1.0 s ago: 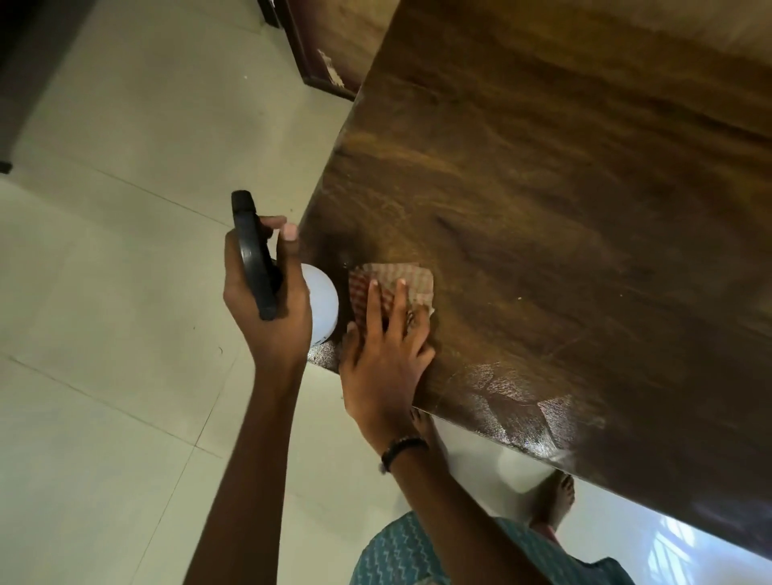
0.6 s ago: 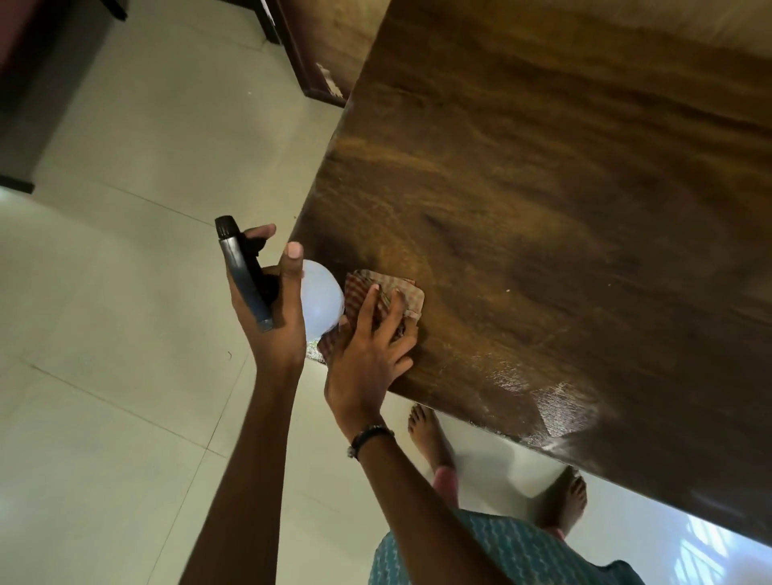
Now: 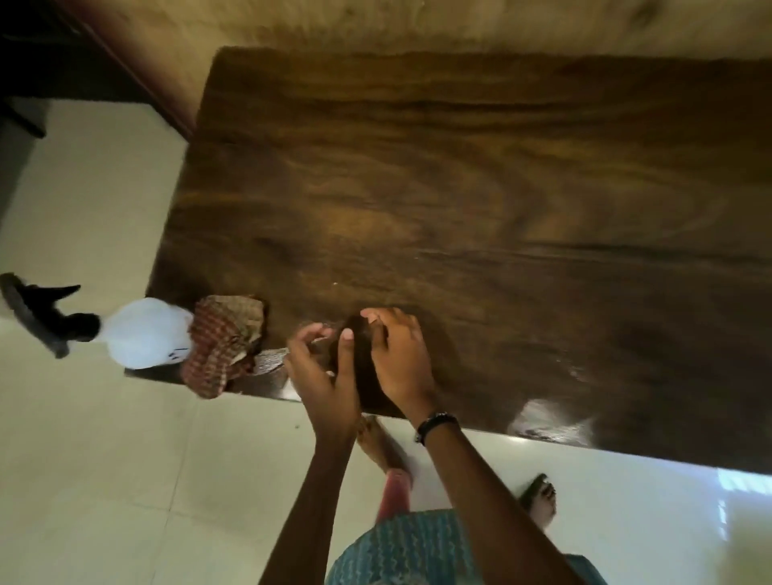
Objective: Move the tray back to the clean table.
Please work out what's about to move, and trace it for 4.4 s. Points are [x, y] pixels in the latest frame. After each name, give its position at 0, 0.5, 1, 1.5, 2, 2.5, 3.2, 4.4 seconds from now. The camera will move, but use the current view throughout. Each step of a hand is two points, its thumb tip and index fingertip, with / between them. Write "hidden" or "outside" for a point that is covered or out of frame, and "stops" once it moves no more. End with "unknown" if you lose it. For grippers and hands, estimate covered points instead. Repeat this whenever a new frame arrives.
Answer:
brick-patterned tray with dishes: hidden outside outside outside outside outside [688, 265] [498, 252]
left hand: [345, 332]/[323, 322] outside/[770, 290] outside outside outside outside [618, 249]/[594, 221] [418, 230]/[415, 210]
right hand: [376, 316]/[364, 311] outside/[755, 294] outside outside outside outside outside [651, 249]/[660, 236]

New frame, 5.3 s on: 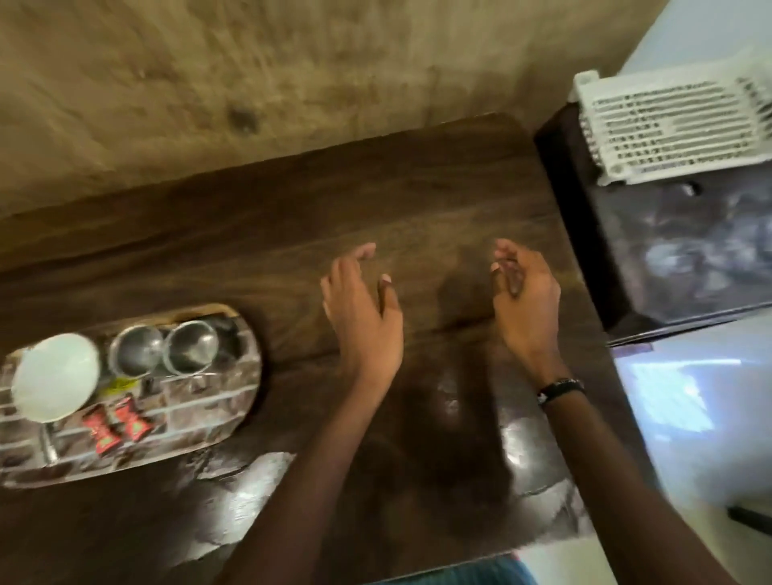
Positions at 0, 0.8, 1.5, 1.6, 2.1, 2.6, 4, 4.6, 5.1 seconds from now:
white spray bottle with black trigger: hidden hidden hidden hidden hidden outside outside [323, 302] [711, 60]
red checkered cloth: outside outside outside outside outside outside outside [435, 302] [738, 116]
left hand: [382, 278]/[371, 247] [619, 160]/[606, 134] [606, 156]/[595, 123] [566, 170]/[564, 139] [138, 372]/[128, 351] outside outside [336, 209]/[311, 204] outside
right hand: [500, 268]/[496, 243] outside [716, 127]/[718, 94] [633, 154]/[622, 127] [217, 316]/[184, 299] outside outside [434, 336]/[418, 268] [754, 131]/[734, 78]

